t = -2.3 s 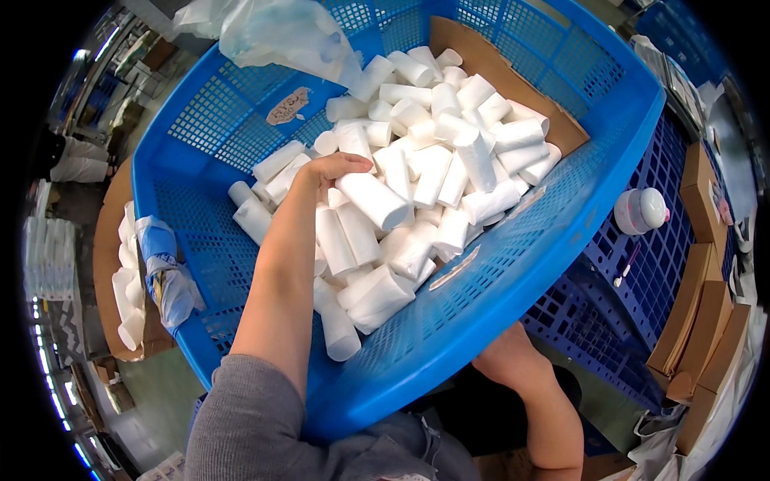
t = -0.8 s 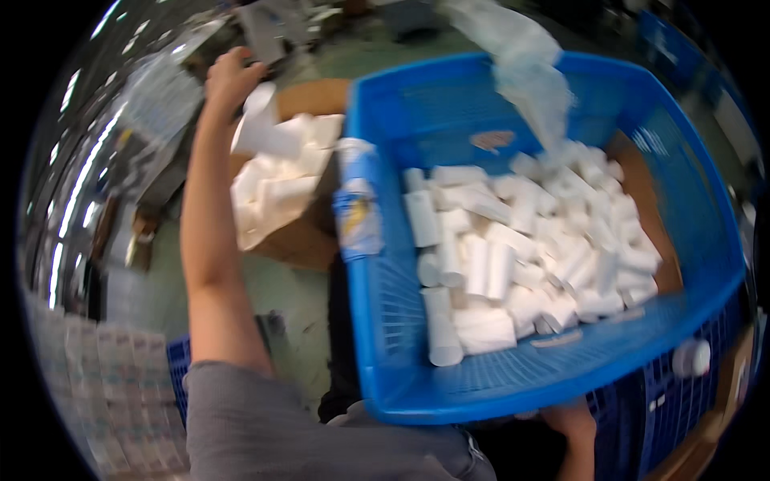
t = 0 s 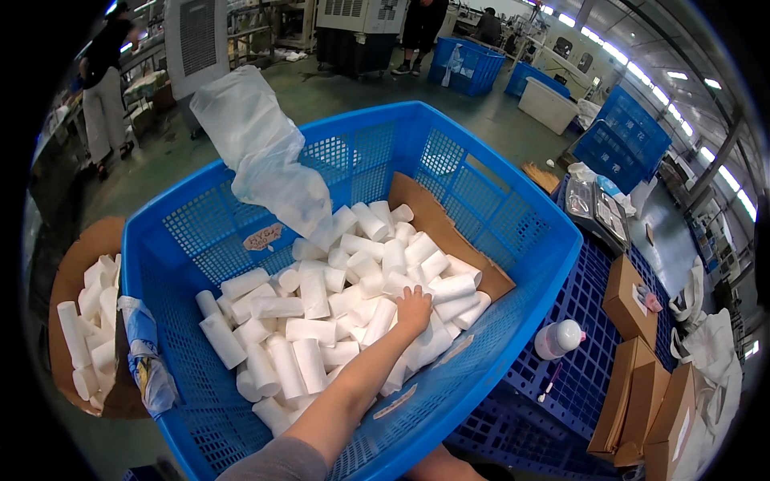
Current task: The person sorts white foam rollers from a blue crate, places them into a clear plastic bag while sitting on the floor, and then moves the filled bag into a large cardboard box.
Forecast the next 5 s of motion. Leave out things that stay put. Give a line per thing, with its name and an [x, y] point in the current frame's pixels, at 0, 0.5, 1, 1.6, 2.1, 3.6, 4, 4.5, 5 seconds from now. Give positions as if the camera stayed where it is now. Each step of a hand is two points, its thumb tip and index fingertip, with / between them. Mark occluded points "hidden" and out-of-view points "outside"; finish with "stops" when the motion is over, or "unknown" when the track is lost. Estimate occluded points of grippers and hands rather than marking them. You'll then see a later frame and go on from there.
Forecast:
blue plastic crate: [349, 295] [340, 290] [345, 295] [342, 297] [365, 304] [303, 359] [309, 371] [308, 376] [313, 362]
white paper roll: hidden hidden hidden hidden hidden [295, 395] [295, 395] [311, 376] [338, 383]
left hand: [434, 310]/[427, 297] [409, 367]/[407, 352] [425, 371]/[413, 353] [425, 369]/[412, 354] [424, 352]/[415, 348] [87, 302]/[83, 282] [297, 361]/[303, 361] [292, 372]/[309, 370] [316, 349]/[364, 336]
right hand: [395, 454]/[389, 446] [394, 457]/[386, 448] [392, 455]/[385, 445] [379, 437]/[377, 431] [388, 455]/[388, 442] [378, 480]/[387, 457] [373, 478]/[381, 451] [363, 480]/[375, 451] [368, 459]/[366, 448]

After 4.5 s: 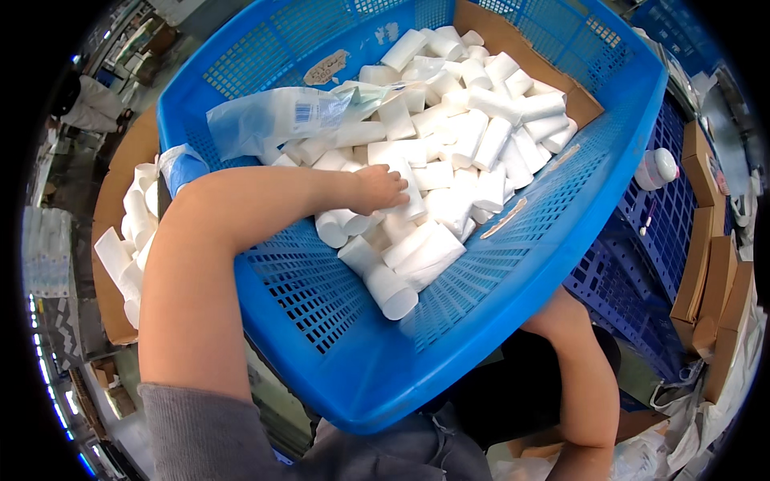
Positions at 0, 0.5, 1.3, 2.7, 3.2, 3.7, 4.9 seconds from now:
blue plastic crate: [409, 180] [410, 161] [410, 142] [388, 115] [384, 124] [395, 139] [405, 82]
printed plastic pack of paper rolls: hidden hidden hidden [454, 88] [451, 83] [548, 22] [670, 386]
white paper roll: [407, 190] [469, 150] [436, 152] hidden hidden hidden hidden
left hand: [377, 203]/[397, 197] [422, 133]/[472, 120] [512, 339]/[556, 259] [484, 368]/[503, 285] [479, 372]/[476, 311] [449, 355]/[476, 285] [504, 280]/[497, 233]
right hand: [489, 312]/[496, 272] [492, 281]/[487, 268] [567, 315]/[551, 304] [494, 127]/[498, 126] [397, 134]/[392, 127] outside unknown

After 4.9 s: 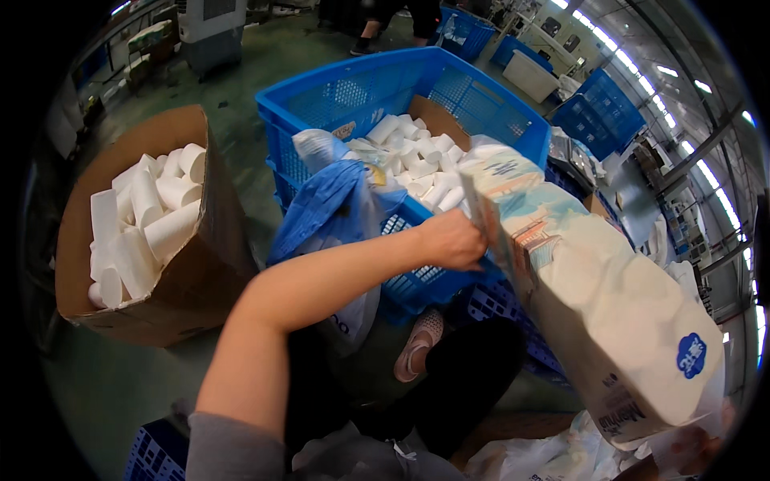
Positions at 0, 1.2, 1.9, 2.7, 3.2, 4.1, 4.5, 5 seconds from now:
blue plastic crate: [397, 162] [432, 173] stops
printed plastic pack of paper rolls: [590, 295] [397, 352] [415, 342] [368, 294] [379, 280] stops
purple utility knife: [547, 258] [547, 258] [547, 258] hidden hidden [340, 231] [385, 265] [470, 321]
left hand: [474, 269]/[467, 243] [397, 356]/[400, 362] [386, 335]/[402, 336] [372, 320]/[377, 322] [384, 293]/[363, 288] [397, 293]/[372, 294] [397, 294]/[373, 294] [388, 294]/[370, 290]

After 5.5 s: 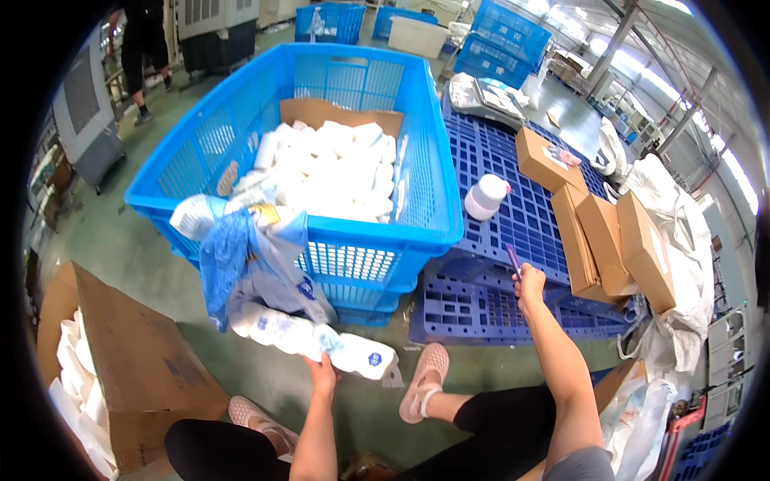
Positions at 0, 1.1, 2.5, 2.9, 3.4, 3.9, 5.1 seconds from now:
printed plastic pack of paper rolls: [315, 342] [309, 363] [346, 388] [349, 397] [354, 396] [380, 411] [372, 415]
pair of white paper rolls: hidden hidden [309, 330] [317, 347] [323, 345] [342, 379] [319, 377]
left hand: [324, 353]/[303, 346] [329, 378]/[325, 376] [320, 383]/[299, 361] [293, 385]/[288, 377] [307, 354]/[309, 338] [317, 380]/[320, 384] [309, 372]/[296, 368]
right hand: [522, 264]/[516, 271] [352, 389]/[362, 370] [374, 370]/[370, 357] [395, 363]/[395, 360] [347, 345]/[326, 328] [373, 373]/[372, 368] [343, 419]/[348, 387]

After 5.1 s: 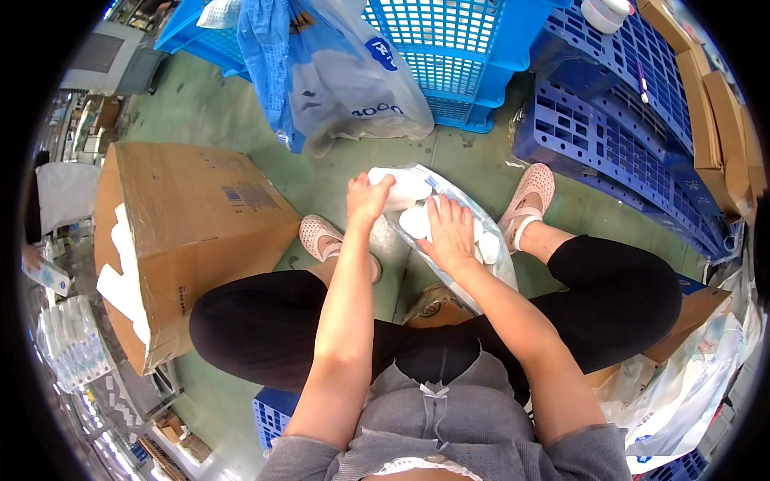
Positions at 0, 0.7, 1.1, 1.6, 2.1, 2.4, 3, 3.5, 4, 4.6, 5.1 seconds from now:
printed plastic pack of paper rolls: [457, 238] [444, 232] [446, 231] [441, 241] [441, 241] [441, 241] [441, 241] [449, 235] [453, 241] [436, 218] [427, 216]
pair of white paper rolls: [399, 186] [298, 164] [195, 193] [221, 176] [357, 189] [353, 208] [96, 266] hidden hidden hidden hidden
left hand: [388, 178]/[374, 177] [252, 190]/[293, 149] [191, 224]/[207, 174] [212, 214]/[234, 162] [314, 206]/[342, 162] [309, 197]/[361, 170] [85, 292]/[86, 263] [400, 236]/[421, 190] [404, 219]/[408, 168] [373, 206]/[378, 199] [375, 207]/[379, 203]
right hand: [423, 240]/[433, 198] [440, 253]/[428, 203] [444, 250]/[432, 200] [400, 237]/[404, 175] [357, 227]/[396, 139] [376, 224]/[377, 168] [424, 180]/[414, 162] [473, 250]/[481, 228] [511, 300]/[514, 294] [505, 242]/[505, 242] [494, 249]/[486, 235]

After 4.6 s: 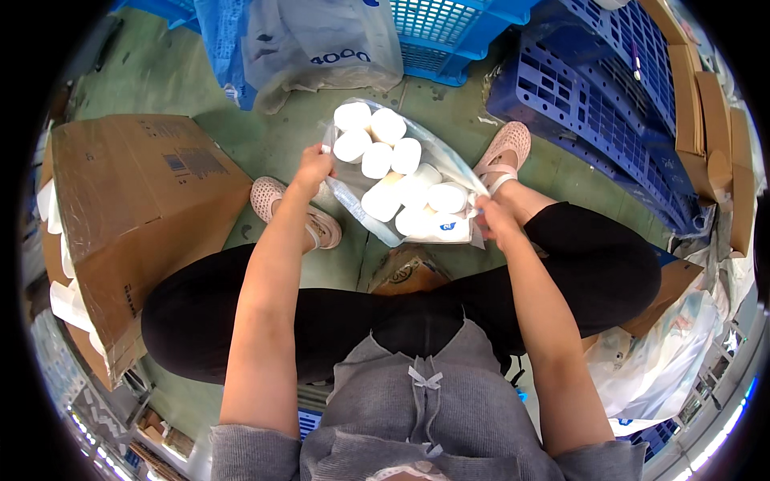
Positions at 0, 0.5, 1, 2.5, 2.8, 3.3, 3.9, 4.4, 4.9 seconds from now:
printed plastic pack of paper rolls: [403, 174] [395, 173] [323, 155] [51, 301] hidden hidden hidden hidden hidden
left hand: [333, 163]/[338, 155] [336, 164]/[340, 158] [216, 172]/[220, 167] [68, 346]/[68, 341] unknown
right hand: [478, 201]/[477, 201] [467, 209]/[459, 193] [492, 190]/[463, 155] [54, 208]/[57, 198] [61, 225]/[43, 210] unknown

